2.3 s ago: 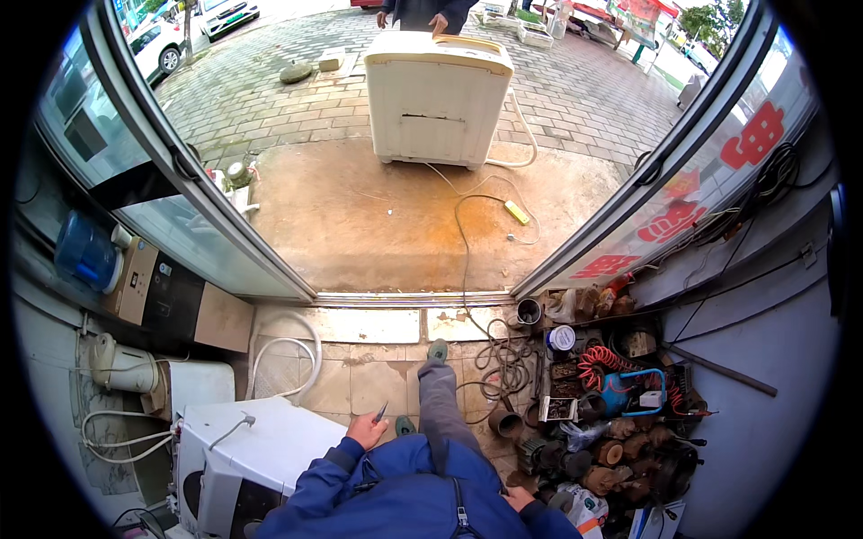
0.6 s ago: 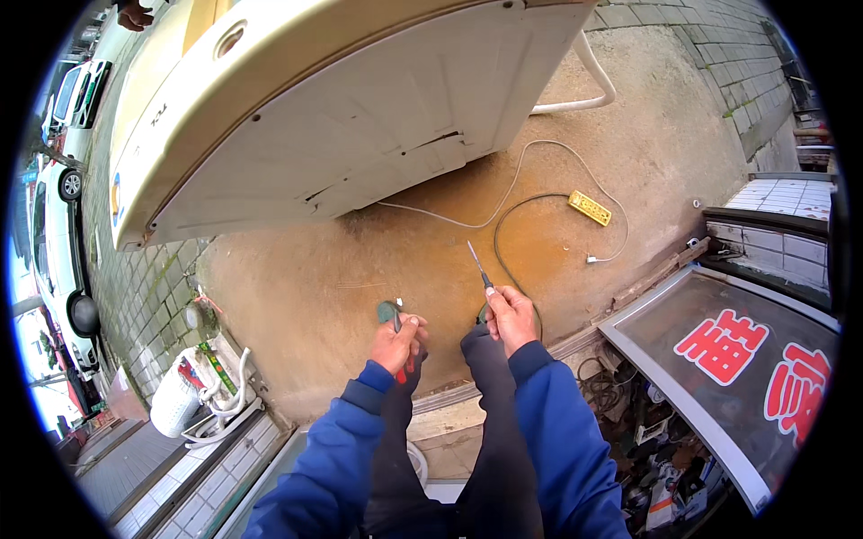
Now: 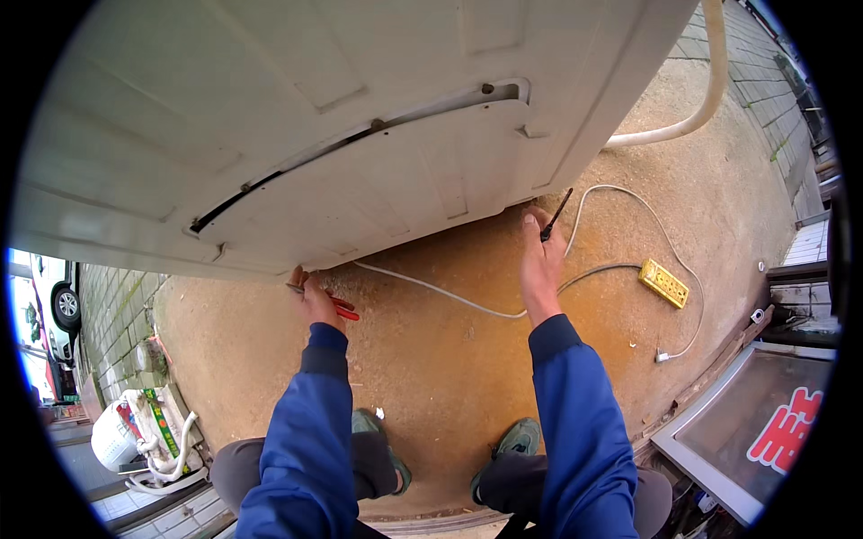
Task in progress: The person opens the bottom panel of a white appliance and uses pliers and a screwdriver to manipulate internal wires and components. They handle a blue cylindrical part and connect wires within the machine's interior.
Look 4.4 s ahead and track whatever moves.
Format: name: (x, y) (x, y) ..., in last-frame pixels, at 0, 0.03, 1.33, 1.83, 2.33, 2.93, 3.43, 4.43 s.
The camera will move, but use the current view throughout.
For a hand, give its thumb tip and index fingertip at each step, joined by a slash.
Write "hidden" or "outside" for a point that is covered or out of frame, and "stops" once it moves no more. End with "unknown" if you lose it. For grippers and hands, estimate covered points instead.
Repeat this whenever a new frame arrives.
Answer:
red-handled needle-nose pliers: (324, 300) (324, 300) (388, 206) (394, 159) (389, 161) (327, 181) (422, 272) (462, 416)
red-handled screwdriver: (549, 229) (548, 222) (454, 235) (465, 236) (455, 237) (451, 240) (487, 243) (369, 376)
white access panel: (371, 186) (371, 186) (371, 174) (388, 179) (390, 185) (381, 191) (416, 240) (274, 357)
left hand: (309, 281)/(305, 273) (306, 276)/(302, 267) (377, 191)/(379, 136) (396, 155)/(390, 129) (386, 157)/(391, 133) (363, 178)/(320, 186) (443, 258)/(420, 236) (546, 421)/(557, 393)
right hand: (528, 220)/(523, 222) (533, 206)/(528, 205) (466, 212)/(449, 219) (479, 213)/(460, 218) (478, 216)/(454, 217) (476, 220)/(452, 215) (515, 234)/(494, 215) (375, 356)/(357, 363)

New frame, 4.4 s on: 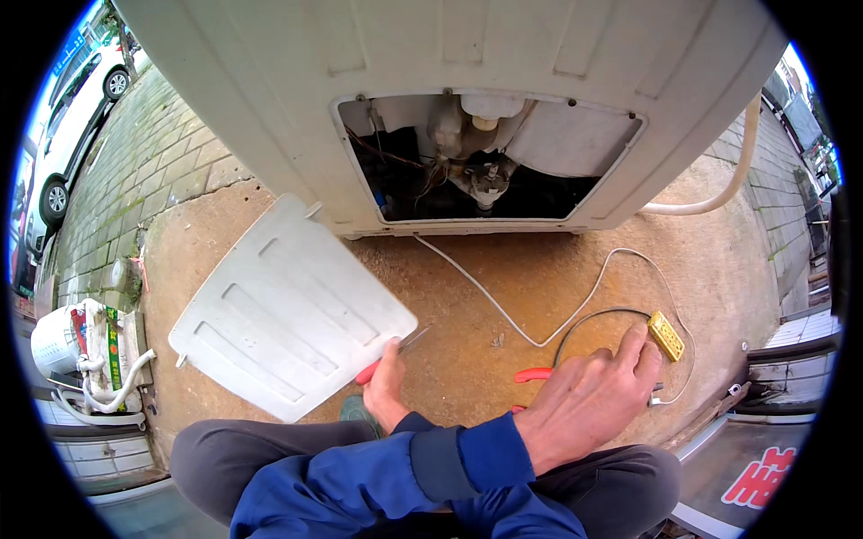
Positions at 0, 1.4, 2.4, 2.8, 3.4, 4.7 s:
red-handled needle-nose pliers: (542, 377) (474, 230) (397, 203) (418, 233) (446, 274) (173, 191)
red-handled screwdriver: (383, 361) (469, 285) (537, 198) (526, 205) (441, 242) (171, 183)
white access panel: (290, 310) (237, 357) stops
wire bundle in clear plastic bag: (445, 132) (445, 132) (418, 141) (477, 194) (487, 181) (487, 181)
left hand: (624, 378)/(640, 346) (489, 232)/(470, 242) (409, 165)/(404, 150) (479, 242)/(472, 219) (468, 250)/(468, 238) (186, 125)/(152, 119)
right hand: (397, 340)/(372, 345) (454, 273)/(456, 274) (529, 211)/(547, 217) (511, 210)/(521, 220) (454, 249)/(465, 240) (357, 198)/(361, 192)

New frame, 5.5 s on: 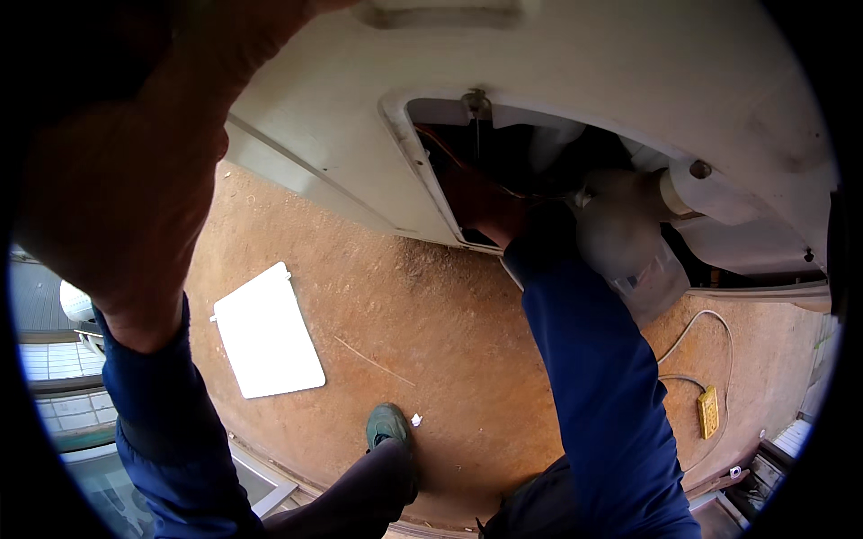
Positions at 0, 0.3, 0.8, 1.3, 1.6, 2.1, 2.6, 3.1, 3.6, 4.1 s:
red-handled needle-nose pliers: hidden hidden hidden hidden hidden hidden (614, 302) (495, 366) (520, 342) (463, 314)
red-handled screwdriver: hidden hidden hidden hidden hidden hidden (662, 273) (603, 412) (552, 324) (496, 282)
wire bundle in clear plastic bag: (631, 256) (631, 256) (631, 256) (631, 256) (631, 256) (631, 256) (631, 256) (631, 256) (631, 254) (558, 240)
blue cylindrical capacitor: hidden hidden hidden (490, 228) (522, 288) (510, 303) stops
left hand: (202, 62)/(212, 5) (253, 50)/outside (283, 36)/outside outside outside outside (637, 314)/(572, 279) (576, 413)/(576, 410) (546, 343)/(511, 333) (557, 236)/(538, 232)
right hand: (431, 199)/(439, 184) (441, 200)/(449, 184) (445, 199)/(454, 181) (481, 242)/(496, 206) (517, 311)/(534, 271) (541, 362)/(553, 344) (548, 321)/(544, 337) (469, 417)/(475, 411) (588, 349)/(615, 332) (543, 296)/(553, 260)

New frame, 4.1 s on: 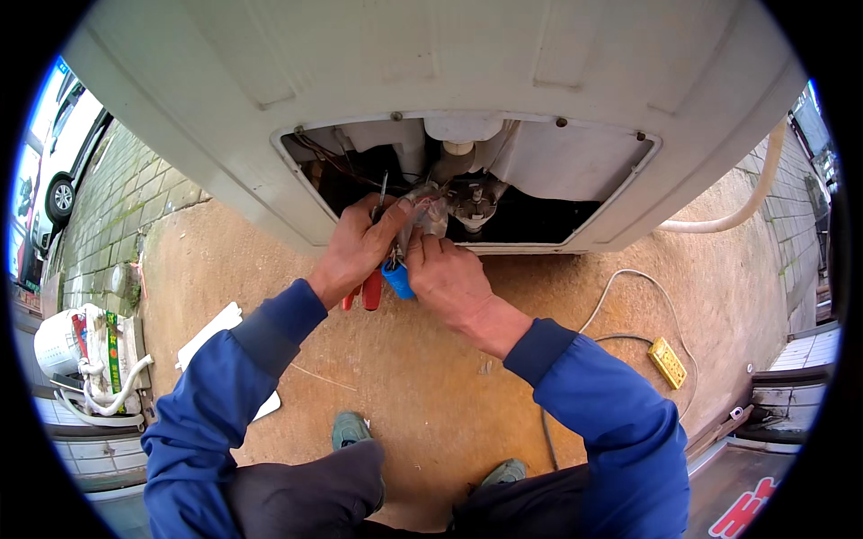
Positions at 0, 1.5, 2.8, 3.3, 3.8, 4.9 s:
red-handled needle-nose pliers: (357, 276) (339, 285) (387, 254) (391, 255) (396, 268) (394, 271)
red-handled screwdriver: (376, 249) (354, 282) (400, 238) (402, 237) (413, 248) (403, 253)
wire bundle in clear plastic bag: (423, 218) (414, 232) (467, 224) (445, 229) (491, 215) (488, 210)
left hand: (406, 205)/(403, 213) (403, 232)/(395, 233) (430, 191)/(427, 202) (436, 185)/(430, 203) (443, 207)/(442, 214) (437, 211)/(439, 210)
right hand: (423, 263)/(422, 233) (412, 317)/(413, 301) (487, 251)/(483, 233) (458, 274)/(463, 258) (511, 228)/(508, 235) (516, 216)/(502, 215)

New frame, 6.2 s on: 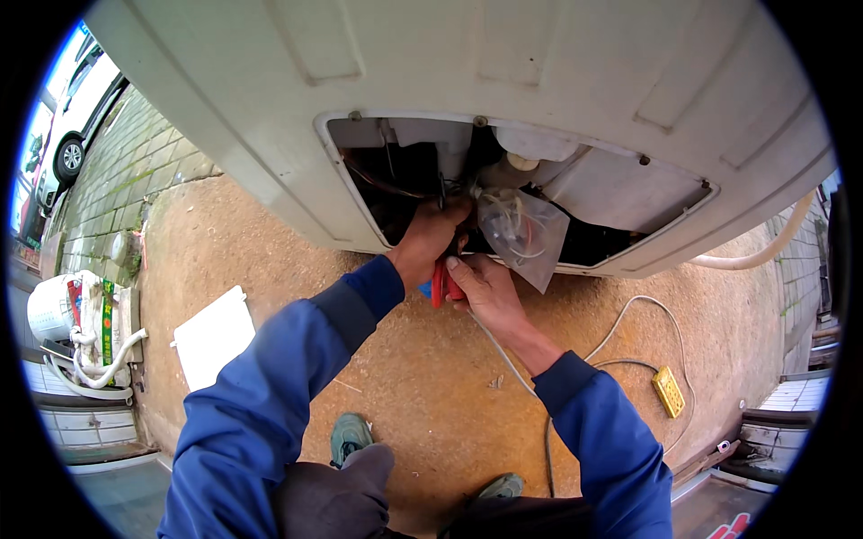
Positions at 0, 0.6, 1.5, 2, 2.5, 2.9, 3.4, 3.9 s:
red-handled needle-nose pliers: (437, 280) (409, 322) (528, 340) stops
red-handled screwdriver: (452, 269) (506, 293) (416, 276) (463, 246) (463, 242) (459, 240) (456, 237) hidden
wire bundle in clear plastic bag: (520, 233) (521, 226) (454, 196) (408, 149) (406, 149) (408, 149) (418, 154) (412, 140)
left hand: (469, 202)/(471, 214) (444, 255)/(441, 294) (461, 217)/(463, 190) (437, 161)/(441, 162) (434, 159)/(440, 161) (437, 160)/(443, 163) (458, 193)/(457, 185) (450, 184)/(454, 182)
right hand: (453, 261)/(451, 274) (495, 297)/(511, 297) (451, 266)/(461, 240) (475, 250)/(475, 264) (476, 247)/(472, 262) (473, 243)/(470, 258) (467, 240)/(460, 256) (438, 323)/(450, 329)

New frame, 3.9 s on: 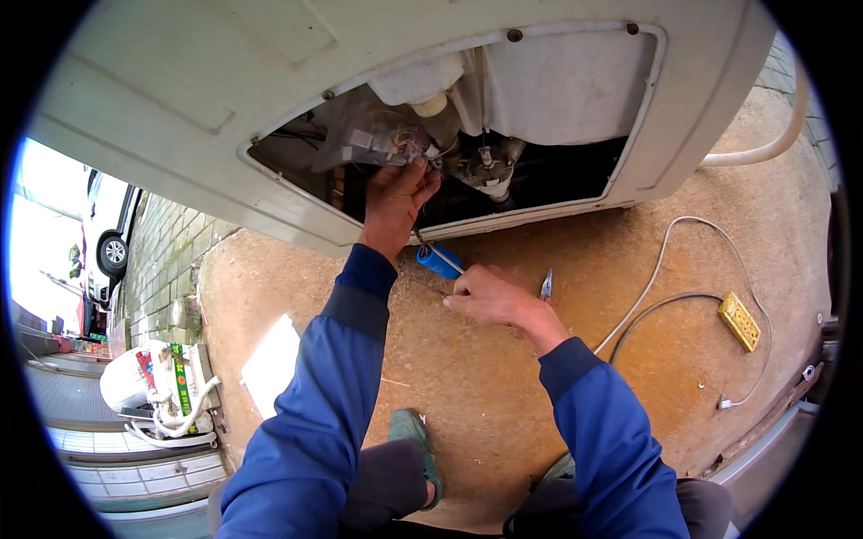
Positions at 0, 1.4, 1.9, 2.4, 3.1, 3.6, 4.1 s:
red-handled needle-nose pliers: (545, 292) (541, 300) (499, 280) (518, 250) (537, 240) (531, 249) (478, 259)
wire bundle in clear plastic bag: (369, 136) (402, 152) (401, 147) (369, 135) (402, 157) stops
left hand: (418, 162)/(423, 159) (440, 168)/(439, 169) (445, 205)/(431, 219) (374, 173)/(367, 156) (353, 149)/(346, 128) (277, 40)/(268, 3) (329, 153)/(329, 139)
right hand: (450, 301)/(468, 304) (529, 267)/(532, 274) (503, 281)/(504, 277) (519, 263)/(525, 259) (531, 251)/(543, 254) (524, 261)/(534, 260) (486, 267)/(500, 257)

